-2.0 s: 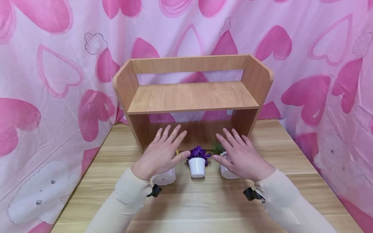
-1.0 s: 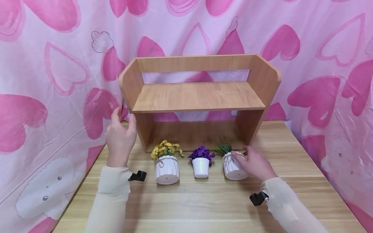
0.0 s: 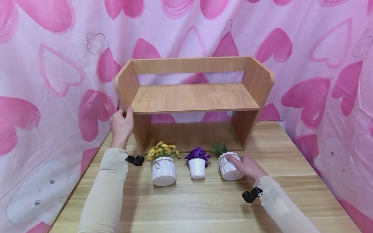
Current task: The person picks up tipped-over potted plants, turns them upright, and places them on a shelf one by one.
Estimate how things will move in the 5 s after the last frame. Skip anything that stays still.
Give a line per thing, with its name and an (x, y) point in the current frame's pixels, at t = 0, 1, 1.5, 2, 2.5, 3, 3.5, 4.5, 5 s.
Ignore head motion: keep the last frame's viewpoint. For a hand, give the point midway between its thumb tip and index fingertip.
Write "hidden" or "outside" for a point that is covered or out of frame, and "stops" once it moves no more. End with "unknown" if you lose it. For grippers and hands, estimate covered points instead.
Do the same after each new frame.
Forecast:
white pot with green grass and orange flowers: (229, 164) (231, 161) (232, 162) (232, 164) (231, 164) (230, 163) (231, 163) (234, 165) (235, 158)

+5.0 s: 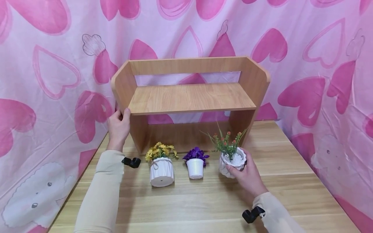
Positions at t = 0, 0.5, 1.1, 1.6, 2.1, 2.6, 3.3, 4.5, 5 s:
white pot with green grass and orange flowers: (232, 158) (233, 144) (236, 123) (241, 107) (238, 99) (234, 91) (231, 87) stops
right hand: (233, 158) (234, 144) (239, 120) (243, 103) (241, 94) (237, 88) (236, 84) (230, 124) (218, 145)

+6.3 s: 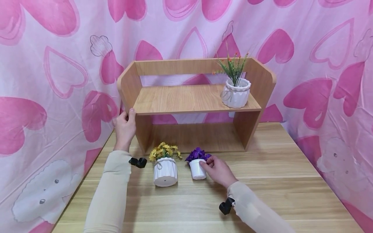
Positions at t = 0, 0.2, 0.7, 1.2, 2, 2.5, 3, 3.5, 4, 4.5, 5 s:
right hand: (204, 165) (203, 165) (202, 164) (202, 166) (203, 165) (201, 168) (202, 170) (204, 172) (205, 170) (202, 170) (202, 171)

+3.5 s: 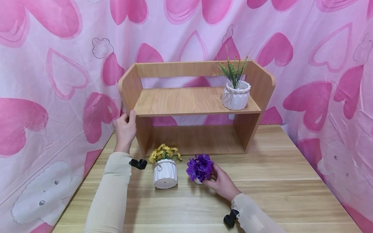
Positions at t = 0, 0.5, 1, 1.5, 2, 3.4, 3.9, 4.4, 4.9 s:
small white pot with purple flowers: (199, 170) (199, 171) (199, 171) (199, 171) (200, 163) (199, 122) (199, 106) (201, 100) (199, 96)
right hand: (204, 174) (205, 172) (202, 172) (202, 172) (202, 165) (201, 122) (201, 105) (201, 100) (199, 97)

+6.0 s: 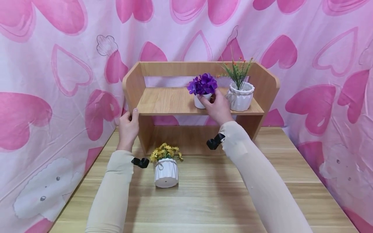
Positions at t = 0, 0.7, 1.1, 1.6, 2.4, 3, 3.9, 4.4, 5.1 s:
right hand: (203, 92) (216, 102) (209, 119) (194, 138) (179, 158) (172, 165) (166, 170) (166, 172) (173, 166)

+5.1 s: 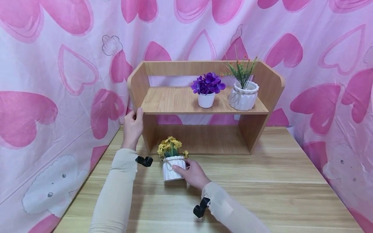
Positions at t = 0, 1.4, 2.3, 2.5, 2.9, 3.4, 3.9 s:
white pot with yellow flowers: (173, 161) (177, 166) (176, 166) (176, 166) (176, 166) (177, 162) (178, 142)
right hand: (177, 165) (181, 173) (178, 171) (177, 171) (177, 172) (179, 167) (181, 147)

